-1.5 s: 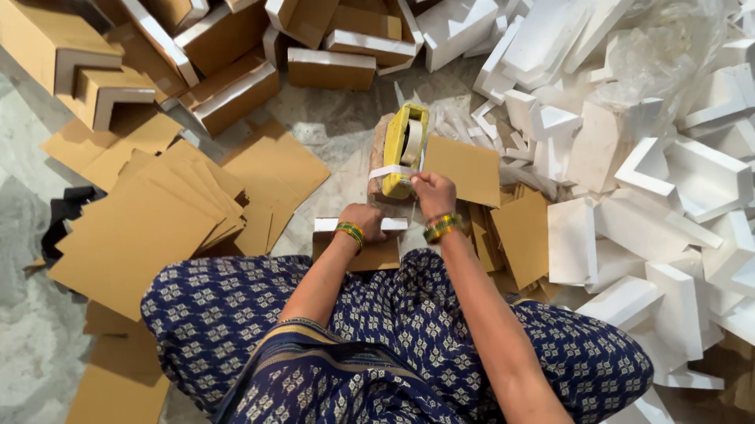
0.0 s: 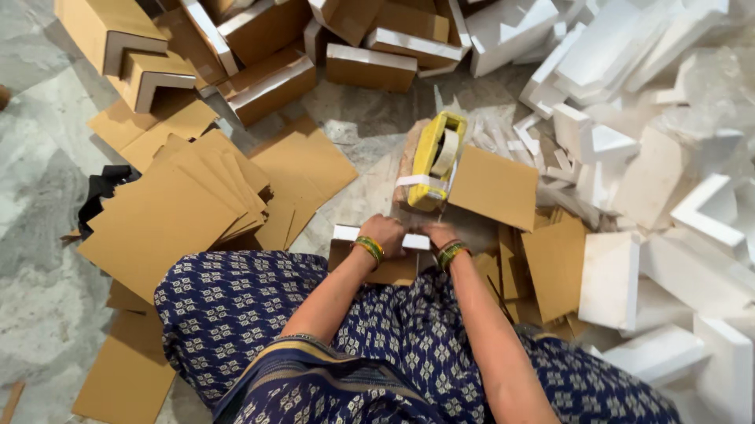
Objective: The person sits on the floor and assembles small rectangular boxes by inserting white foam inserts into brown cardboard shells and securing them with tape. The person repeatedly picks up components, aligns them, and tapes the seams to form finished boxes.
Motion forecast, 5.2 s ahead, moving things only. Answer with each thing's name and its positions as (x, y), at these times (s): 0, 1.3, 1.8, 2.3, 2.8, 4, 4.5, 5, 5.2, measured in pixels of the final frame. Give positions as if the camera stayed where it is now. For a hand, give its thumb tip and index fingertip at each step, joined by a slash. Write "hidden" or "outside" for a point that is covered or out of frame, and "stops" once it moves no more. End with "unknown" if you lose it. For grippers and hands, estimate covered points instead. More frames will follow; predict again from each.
cardboard-covered foam corner piece: (377, 256) (430, 232) (426, 237) (427, 236) (426, 245) (444, 251) (427, 245) stops
left hand: (402, 251)/(395, 235) (402, 228)/(395, 204) (408, 223)/(411, 202) (407, 223)/(412, 203) (404, 235)/(407, 213) (410, 243)/(417, 222) (404, 239)/(412, 219) (408, 242)/(410, 220) (400, 231)/(406, 219)
right hand: (416, 222)/(413, 222) (465, 243)/(468, 232) (461, 238)/(454, 222) (461, 237)/(451, 216) (449, 209)/(449, 198) (416, 255)/(424, 248) (428, 212)/(432, 211) (425, 215)/(426, 213) (420, 222)/(422, 210)

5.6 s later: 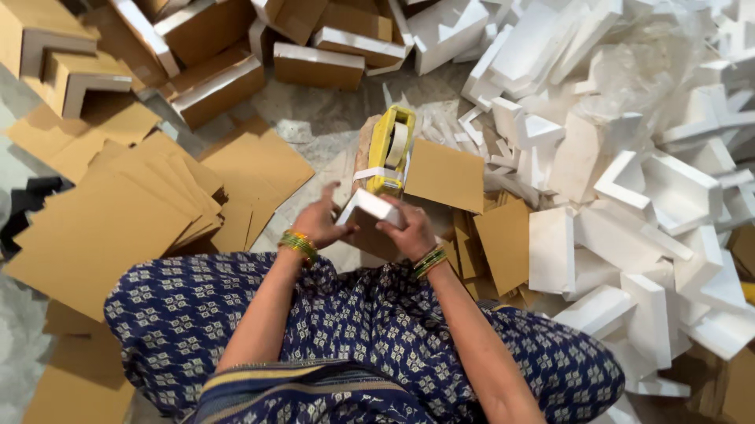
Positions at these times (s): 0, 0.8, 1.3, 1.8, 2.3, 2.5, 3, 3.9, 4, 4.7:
cardboard-covered foam corner piece: (373, 221) (366, 212) (396, 208) (372, 221) (359, 223) (361, 220) (356, 231) (343, 230) stops
left hand: (356, 229)/(339, 188) (360, 219)/(369, 198) (324, 197)/(313, 169) (266, 178)/(297, 159) (303, 180)/(323, 189) (320, 183)/(322, 191) (316, 195)/(319, 206) (371, 223)/(370, 210) (371, 225)/(370, 212) (376, 235)/(367, 214)
right hand: (376, 227)/(382, 198) (416, 206)/(454, 181) (423, 213)/(429, 196) (398, 224)/(406, 206) (384, 216)/(385, 204) (376, 219)/(382, 204) (368, 231)/(375, 214) (388, 170)/(392, 169) (390, 197)/(393, 192) (373, 249)/(379, 242)

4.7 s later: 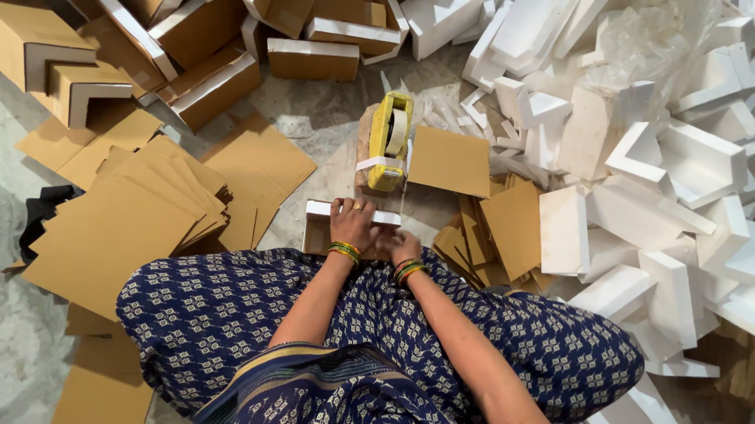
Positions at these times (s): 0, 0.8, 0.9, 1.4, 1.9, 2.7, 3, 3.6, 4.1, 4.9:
cardboard-covered foam corner piece: (350, 228) (350, 231) (348, 227) (356, 230) (390, 227) (401, 234) (402, 235) (397, 237) (395, 239) (383, 243)
left hand: (382, 230)/(371, 210) (382, 228)/(369, 206) (382, 229)/(369, 207) (371, 225)/(375, 205) (359, 218)/(362, 196) (365, 225)/(368, 206) (367, 234)/(370, 204) (361, 227)/(366, 209) (369, 234)/(370, 203) (358, 233)/(367, 217)
right hand: (383, 244)/(389, 236) (379, 210)/(379, 212) (382, 212)/(382, 212) (403, 227)/(394, 216) (420, 231)/(425, 211) (375, 242)/(377, 238) (372, 234)/(374, 236) (384, 195)/(388, 198) (381, 211)/(388, 212) (376, 209)/(381, 214)

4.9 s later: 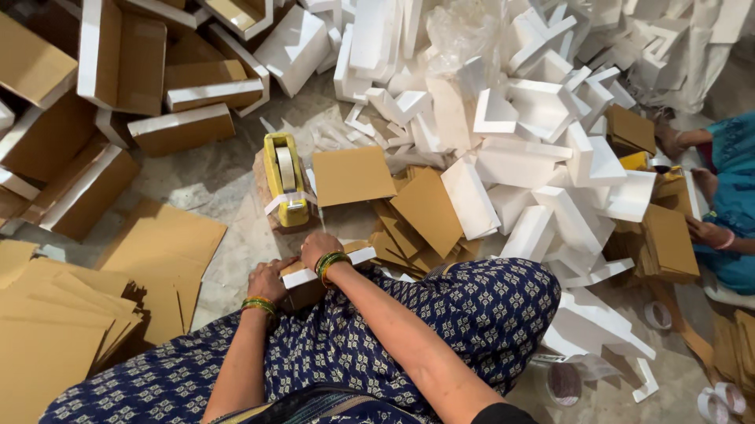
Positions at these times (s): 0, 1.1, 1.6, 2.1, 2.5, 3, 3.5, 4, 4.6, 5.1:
creased brown cardboard sheet: (353, 175) (353, 175) (360, 173) (357, 194) (320, 238) (298, 240) (277, 209) (281, 198) (294, 237) (281, 234)
white foam corner insert: (470, 198) (470, 198) (470, 198) (470, 198) (470, 198) (489, 184) (372, 194) (307, 221) (305, 259) (295, 260)
left hand: (292, 277)/(296, 258) (202, 253)/(164, 250) (258, 275)/(237, 257) (264, 263)/(262, 242) (276, 264)/(272, 239) (260, 261)/(256, 245) (255, 247)/(248, 232) (272, 270)/(264, 227) (282, 267)/(277, 242) (165, 283)/(128, 268)
right hand: (302, 247)/(310, 250) (279, 4)/outside (374, 203)/(372, 177) (400, 190)/(393, 182) (369, 233)/(359, 214) (442, 169)/(450, 158) (384, 215)/(391, 173) (301, 240)/(313, 200) (342, 241)/(319, 214) (322, 241)/(309, 223)

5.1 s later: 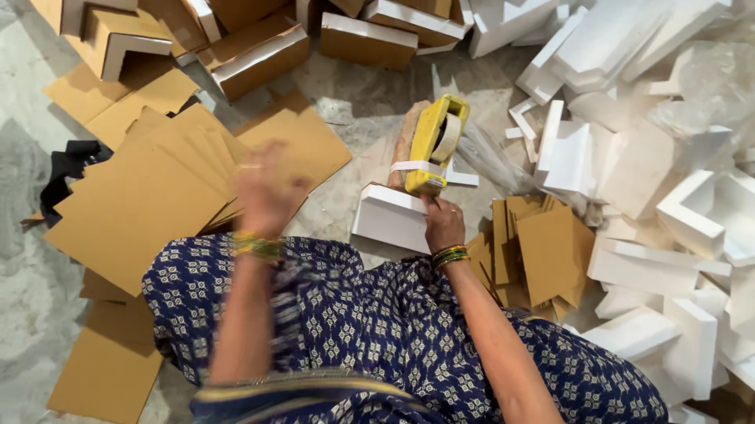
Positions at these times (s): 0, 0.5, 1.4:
white foam corner insert: (393, 219) (377, 233) (444, 231)
flat brown cardboard sheet: (136, 218) (125, 225) (390, 236)
left hand: (294, 182)/(274, 152) (96, 242)/(26, 257) (356, 177)/(345, 183)

